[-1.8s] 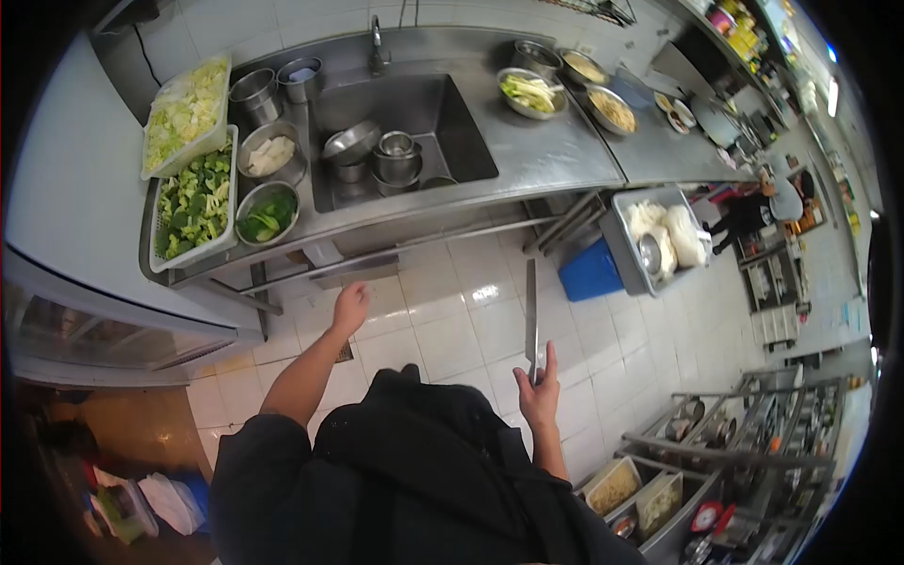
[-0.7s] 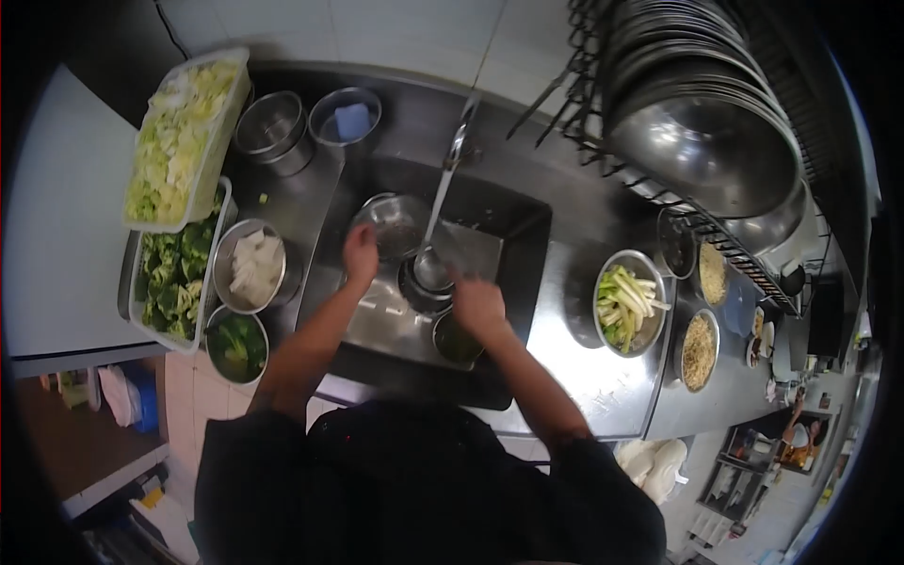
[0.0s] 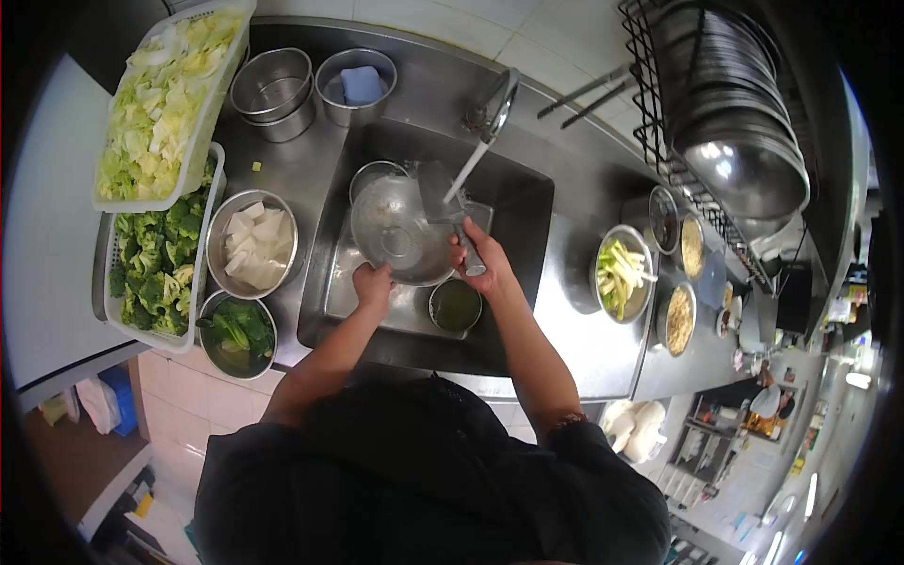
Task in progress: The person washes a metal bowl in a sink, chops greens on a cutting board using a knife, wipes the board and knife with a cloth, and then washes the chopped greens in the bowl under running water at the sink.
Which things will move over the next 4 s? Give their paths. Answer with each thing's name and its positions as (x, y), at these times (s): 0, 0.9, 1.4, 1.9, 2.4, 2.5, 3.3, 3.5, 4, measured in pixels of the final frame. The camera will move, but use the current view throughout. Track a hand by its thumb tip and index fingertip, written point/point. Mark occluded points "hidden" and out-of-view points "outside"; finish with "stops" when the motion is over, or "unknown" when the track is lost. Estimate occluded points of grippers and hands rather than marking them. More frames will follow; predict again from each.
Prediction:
steel cleaver: (445, 202) (567, 294) stops
perforated metal bowl: (403, 230) (460, 207) (391, 225) (441, 204) (459, 213) (459, 210) (460, 204) (462, 210) (460, 201)
blue sponge: (360, 85) (360, 85) (346, 83) (412, 209) (435, 226) (427, 240) (422, 245) (451, 219) (429, 231)
left hand: (386, 258)/(385, 254) (425, 194)/(428, 190) (373, 246)/(367, 253) (416, 179)/(400, 198) (449, 195)/(433, 203) (442, 194)/(431, 202) (439, 185)/(433, 187) (448, 188)/(439, 183) (457, 175)/(459, 173)
right hand: (469, 219)/(464, 223) (496, 266)/(497, 251) (352, 84)/(349, 76) (404, 218)/(407, 199) (419, 237)/(420, 225) (435, 237)/(437, 223) (432, 247)/(428, 224) (448, 233)/(444, 209) (439, 230)/(435, 215)

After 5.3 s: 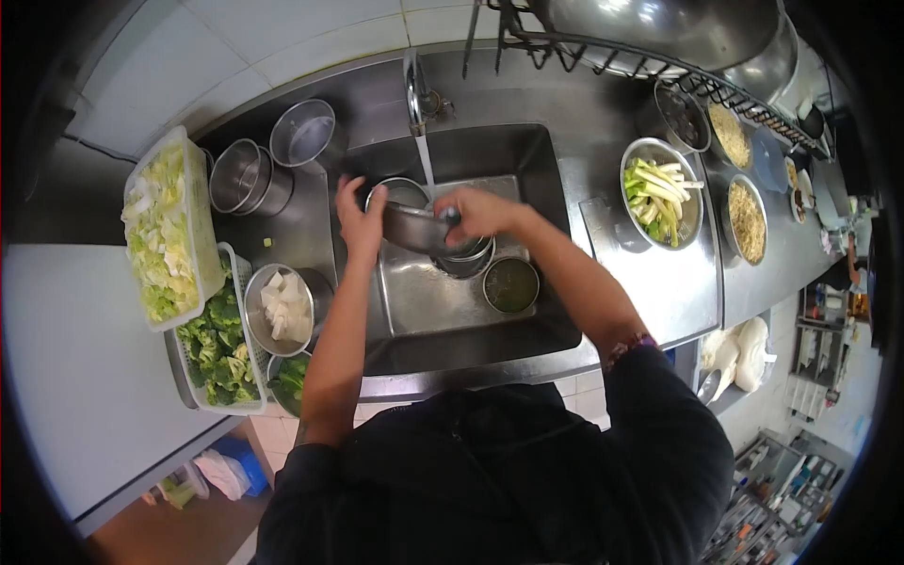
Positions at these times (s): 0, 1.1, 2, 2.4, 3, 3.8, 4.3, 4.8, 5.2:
steel cleaver: (600, 237) (600, 237) (600, 237) (600, 237) (600, 237) (600, 237) (600, 237) (611, 263) (499, 366)
perforated metal bowl: (421, 229) (433, 233) (436, 237) (416, 238) (446, 229) (451, 208) (407, 310) (451, 347) (420, 433)
blue sponge: (448, 216) (441, 170) (462, 206) (444, 249) (404, 198) (305, 136) stops
left hand: (386, 192)/(373, 187) (373, 211)/(387, 225) (427, 203)/(410, 183) (386, 260)/(385, 248) (408, 266)/(405, 251) (410, 181)/(408, 172) (392, 346)/(392, 345) (434, 392)/(437, 388) (420, 464)/(419, 466)
right hand: (448, 238)/(437, 219) (450, 173)/(448, 167) (431, 241)/(428, 215) (449, 260)/(429, 244) (412, 197)/(402, 193) (474, 130)/(473, 129) (444, 97)/(441, 98) (613, 315)/(623, 290) (533, 412)/(525, 395)

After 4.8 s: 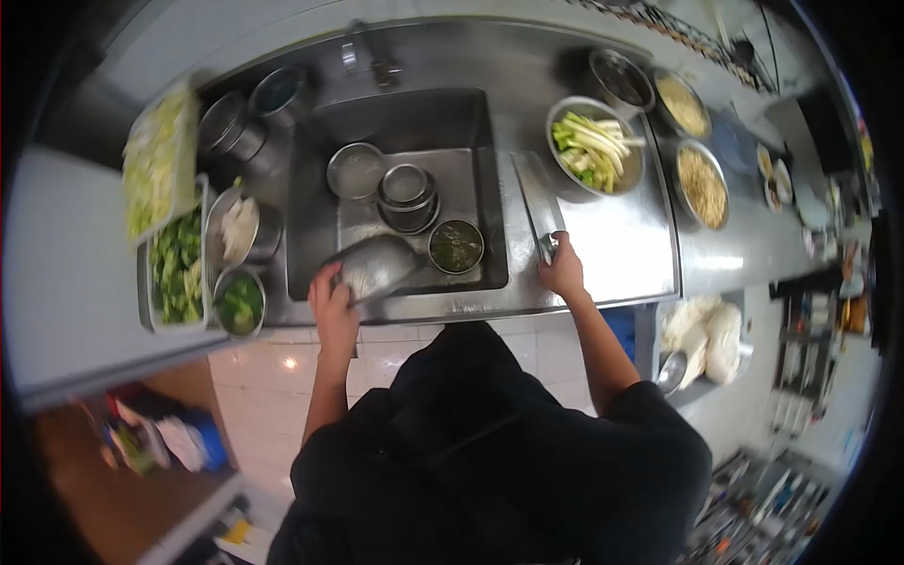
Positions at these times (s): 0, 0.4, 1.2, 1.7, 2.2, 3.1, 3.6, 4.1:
steel cleaver: (537, 202) (398, 250) (286, 480) (255, 475) (261, 553) outside outside outside
perforated metal bowl: (370, 268) (316, 327) outside outside outside stops
left hand: (343, 300)/(345, 294) (317, 367)/(311, 364) outside outside outside outside outside outside
right hand: (543, 259)/(553, 232) (437, 329)/(421, 297) (303, 472)/(283, 463) (275, 479)/(267, 470) (260, 545)/(261, 544) outside outside outside

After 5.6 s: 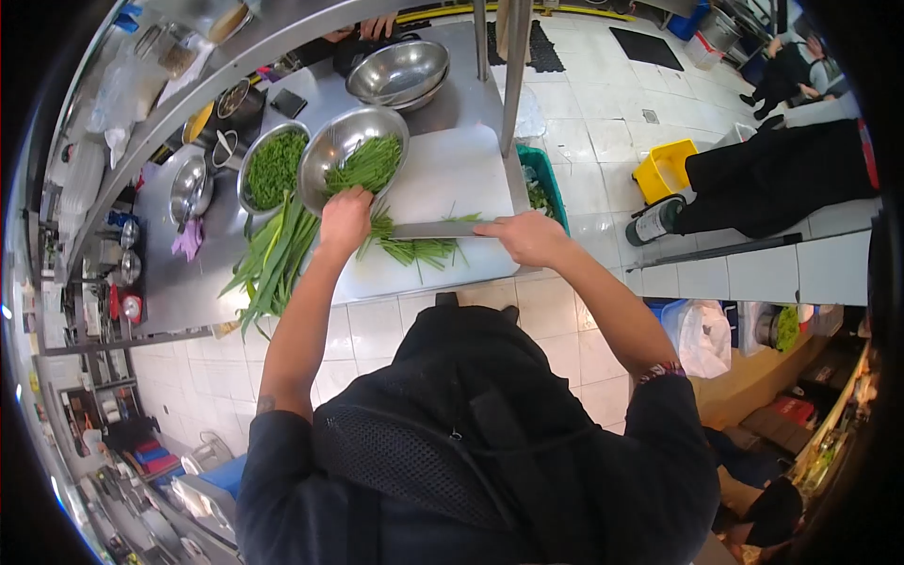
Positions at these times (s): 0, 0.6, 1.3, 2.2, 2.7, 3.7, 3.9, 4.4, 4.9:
steel cleaver: (438, 229) (514, 255) (455, 275) (372, 200) (381, 161) (456, 219) (460, 247) (471, 288) (417, 282)
left hand: (367, 204)/(366, 202) (424, 227)/(405, 207) (438, 199)/(428, 186) (358, 174)/(361, 151) (358, 182)/(350, 160) (417, 273)/(400, 243) (417, 262)/(395, 226) (408, 251)/(413, 234) (390, 222)/(395, 207)
right hand: (513, 233)/(482, 222) (531, 288)/(525, 276) (457, 282)/(451, 275) (388, 225)/(392, 197) (395, 217)/(403, 177) (516, 252)/(496, 230) (511, 278)/(497, 262) (487, 328)/(482, 318) (425, 309)/(423, 300)

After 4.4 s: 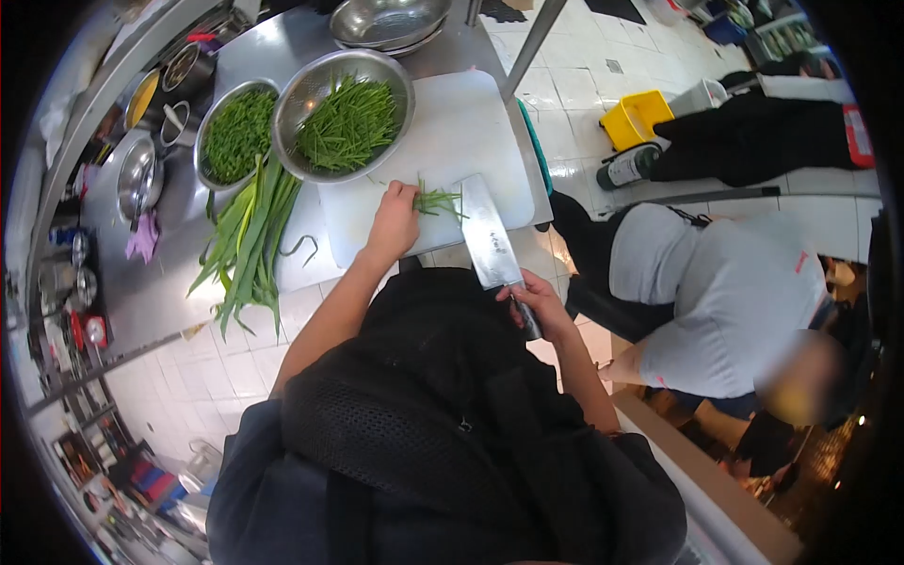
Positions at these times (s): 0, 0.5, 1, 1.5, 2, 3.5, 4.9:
steel cleaver: (490, 243) (443, 242) (385, 175) (484, 239) (431, 198) (476, 202) (571, 157)
purple cloth: (143, 237) (143, 237) (143, 237) (143, 237) (143, 237) (137, 241) (377, 215)
left hand: (412, 209)/(417, 189) (402, 176)/(407, 159) (368, 134)/(346, 106) (399, 213)/(403, 202) (357, 168)/(356, 148) (143, 246)/(137, 245) (399, 192)/(384, 181)
right hand: (514, 283)/(505, 274) (459, 272)/(451, 261) (414, 222)/(408, 189) (517, 286)/(508, 273) (475, 263)/(464, 246) (483, 261)/(486, 250) (583, 221)/(581, 213)

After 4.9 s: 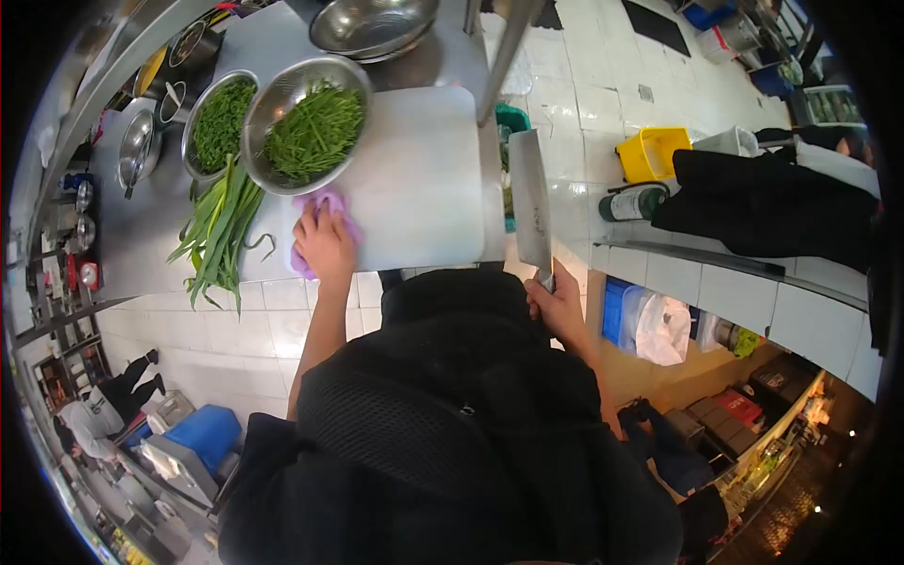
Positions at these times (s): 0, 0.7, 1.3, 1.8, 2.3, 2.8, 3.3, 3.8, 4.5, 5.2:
steel cleaver: (531, 202) (645, 197) (660, 191) (632, 191) (598, 181) (629, 194) (638, 203) (667, 189) (632, 229) (666, 220)
purple cloth: (325, 229) (366, 205) (410, 120) (396, 159) (314, 208) (307, 236) (445, 110) (602, 208) (616, 162) (519, 255)
left hand: (350, 209)/(338, 195) (383, 207)/(354, 197) (413, 109)/(401, 105) (434, 178)/(424, 167) (325, 217)/(325, 196) (327, 234)/(318, 220) (446, 127)/(444, 116) (580, 220)/(585, 204) (609, 154)/(612, 135) (517, 208)/(516, 208)
right hand: (527, 276)/(528, 265) (628, 256)/(632, 257) (641, 248)/(645, 248) (619, 251)/(623, 249) (592, 250)/(599, 249) (616, 254)/(617, 253) (630, 260)/(627, 259) (656, 257)/(657, 225) (652, 294)/(657, 269) (639, 285)/(653, 287)

